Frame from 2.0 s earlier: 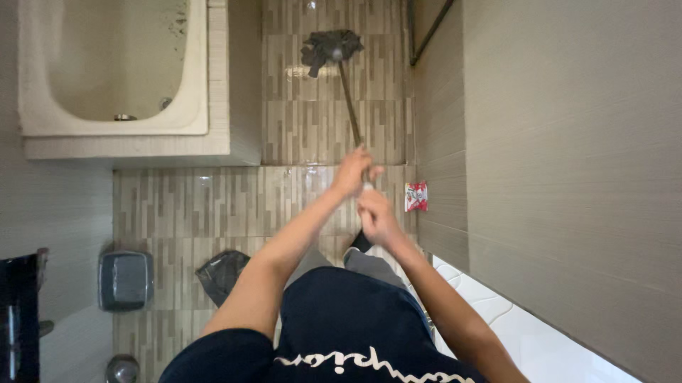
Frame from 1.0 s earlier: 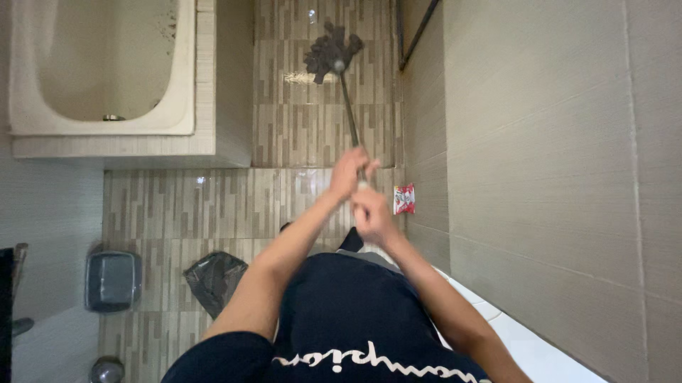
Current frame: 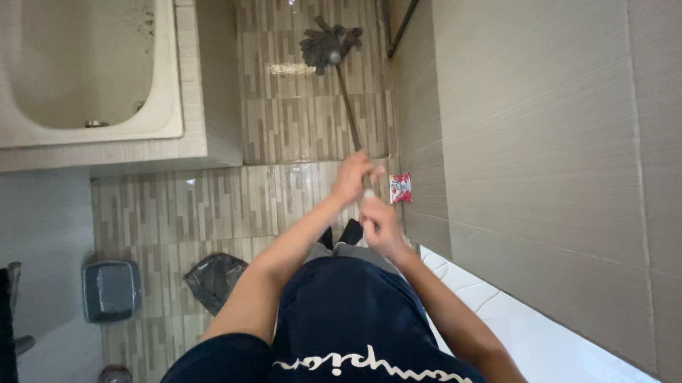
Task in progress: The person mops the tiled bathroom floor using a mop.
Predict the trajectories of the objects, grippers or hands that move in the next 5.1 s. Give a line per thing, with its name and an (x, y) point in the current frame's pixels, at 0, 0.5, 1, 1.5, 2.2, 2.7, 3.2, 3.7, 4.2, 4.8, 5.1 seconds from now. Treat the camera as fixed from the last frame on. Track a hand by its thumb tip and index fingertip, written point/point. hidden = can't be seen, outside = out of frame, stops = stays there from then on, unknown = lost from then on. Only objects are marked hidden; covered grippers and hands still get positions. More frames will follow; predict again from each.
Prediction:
gray string mop with metal handle: (347, 106) (345, 122) (352, 140) (359, 110) (401, 144) (411, 128) (423, 126) (424, 104) (409, 85) (418, 92) (420, 96)
left hand: (380, 175)/(369, 178) (364, 179)/(359, 180) (378, 210)/(382, 206) (369, 166)/(373, 151) (413, 200)/(414, 199) (433, 184)/(419, 185) (423, 183)/(431, 180) (450, 166)/(430, 172) (418, 137)/(422, 135) (441, 152)/(425, 156) (445, 154)/(429, 159)
right hand: (368, 220)/(368, 221) (345, 227)/(345, 227) (362, 262)/(364, 265) (359, 200)/(359, 200) (420, 251)/(421, 253) (433, 231)/(433, 235) (442, 228)/(443, 229) (460, 212)/(460, 216) (427, 175)/(426, 177) (444, 200)/(445, 202) (446, 196)/(446, 196)

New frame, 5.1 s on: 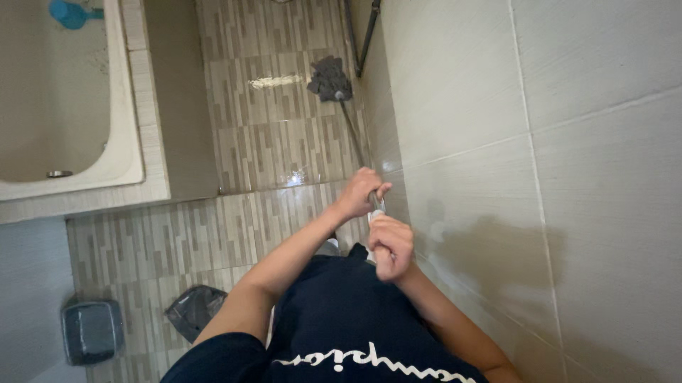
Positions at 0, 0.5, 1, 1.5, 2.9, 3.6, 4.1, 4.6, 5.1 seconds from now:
gray string mop with metal handle: (353, 136) (329, 85) (334, 115) (325, 41) (313, 34) (312, 10) (314, 41) (295, 40) (285, 55)
left hand: (391, 187)/(377, 193) (352, 143)/(348, 141) (380, 178)/(361, 185) (355, 108)/(347, 100) (354, 106)/(338, 114) (343, 73)/(334, 79) (364, 116)/(344, 125) (334, 107)/(325, 112) (340, 112)/(330, 124)
right hand: (377, 246)/(377, 246) (338, 182)/(340, 182) (361, 228)/(361, 231) (338, 133)/(338, 133) (329, 138)/(330, 142) (326, 99)/(325, 100) (349, 152)/(350, 153) (322, 139)/(321, 139) (331, 136)/(332, 144)

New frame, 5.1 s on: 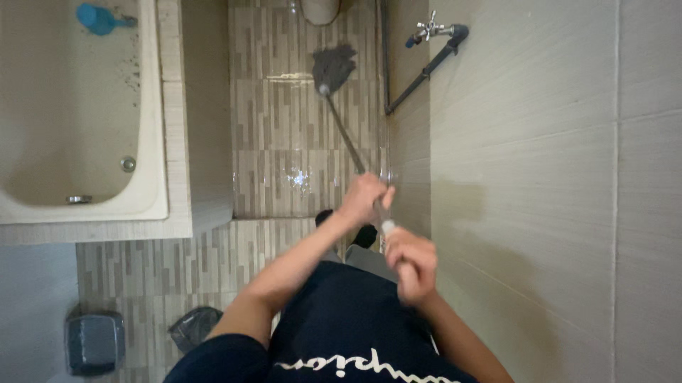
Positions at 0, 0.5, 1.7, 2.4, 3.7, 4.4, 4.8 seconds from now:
gray string mop with metal handle: (347, 140) (325, 96) (283, 84) (292, 130) (249, 81) (226, 135) (211, 77)
left hand: (391, 192)/(378, 200) (356, 160)/(352, 161) (322, 136)/(313, 139) (339, 173)/(330, 181) (290, 135)/(287, 135) (282, 182)/(272, 192) (256, 123)/(247, 129)
right hand: (400, 259)/(399, 266) (359, 208)/(360, 208) (308, 181)/(308, 183) (340, 242)/(341, 242) (279, 181)/(277, 181) (257, 262)/(254, 263) (226, 173)/(227, 174)

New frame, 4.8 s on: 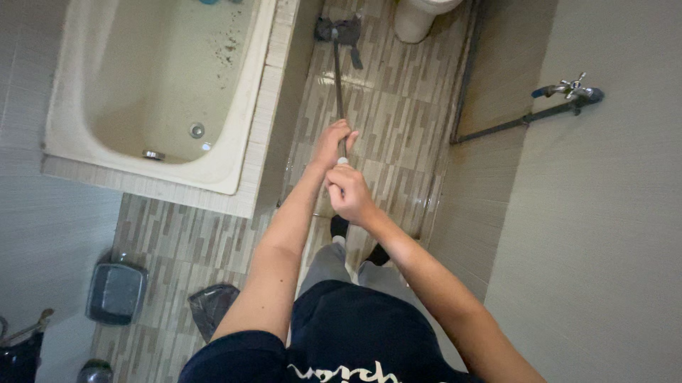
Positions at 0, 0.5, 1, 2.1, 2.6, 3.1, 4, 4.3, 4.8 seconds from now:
gray string mop with metal handle: (338, 85) (323, 143) (311, 70) (339, 69) (356, 39) (363, 35) (383, 71) (375, 33) (384, 89)
left hand: (355, 136)/(345, 139) (351, 206)/(340, 213) (328, 125)/(321, 131) (354, 134)/(352, 131) (373, 112)/(371, 97) (383, 80)/(367, 92) (411, 134)/(393, 143) (391, 90)/(379, 96) (412, 171)/(392, 173)
right hand: (333, 185)/(335, 186) (339, 287)/(339, 289) (309, 179)/(307, 177) (339, 175)/(336, 173) (368, 120)/(366, 124) (369, 107)/(368, 107) (396, 168)/(396, 171) (375, 108)/(377, 109) (396, 207)/(395, 209)

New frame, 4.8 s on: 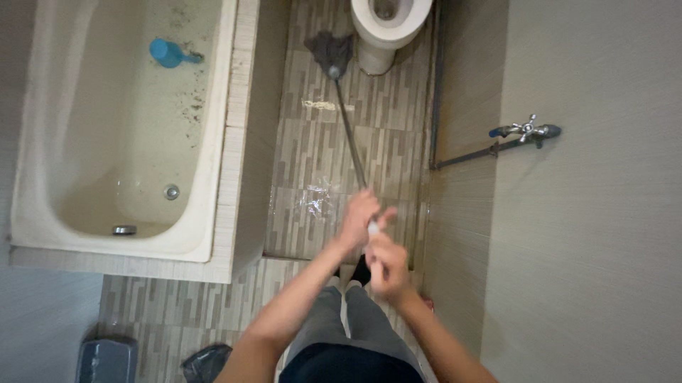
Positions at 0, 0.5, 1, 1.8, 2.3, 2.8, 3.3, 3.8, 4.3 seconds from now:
gray string mop with metal handle: (350, 135) (332, 82) (347, 157) (348, 133) (345, 188) (343, 152) (364, 243) (366, 171) (369, 253)
left hand: (391, 213)/(370, 218) (358, 145)/(354, 140) (384, 245)/(366, 250) (372, 208)/(355, 212) (379, 280)/(367, 282) (366, 211)/(359, 211) (400, 334)/(381, 334) (390, 221)/(380, 219) (393, 295)/(379, 295)
right hand: (376, 262)/(374, 264) (344, 170)/(344, 172) (366, 304)/(365, 305) (352, 246)/(354, 250) (365, 342)/(367, 344) (354, 252)/(353, 253) outside (370, 255)/(369, 258) (377, 377)/outside

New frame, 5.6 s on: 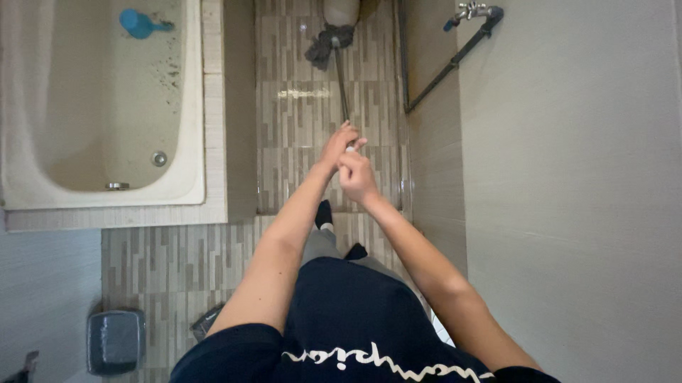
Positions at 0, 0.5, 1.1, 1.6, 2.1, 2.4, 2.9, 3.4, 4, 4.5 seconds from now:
gray string mop with metal handle: (342, 87) (376, 135) (373, 87) (380, 96) (380, 54) (400, 86) (397, 40) (435, 68) (406, 1) (421, 42)
left hand: (363, 142)/(355, 143) (409, 189)/(391, 194) (395, 144)/(382, 145) (407, 157)/(394, 163) (395, 127)/(389, 124) (439, 160)/(415, 163) (408, 101)/(405, 102) (462, 147)/(438, 151) (420, 60)/(410, 59) (451, 122)/(435, 131)
right hand: (345, 165)/(343, 166) (401, 227)/(399, 231) (382, 166)/(382, 169) (390, 189)/(390, 193) (383, 142)/(381, 144) (430, 185)/(432, 188) (394, 124)/(395, 126) (463, 167)/(465, 171) (413, 65)/(413, 67) (463, 140)/(464, 146)

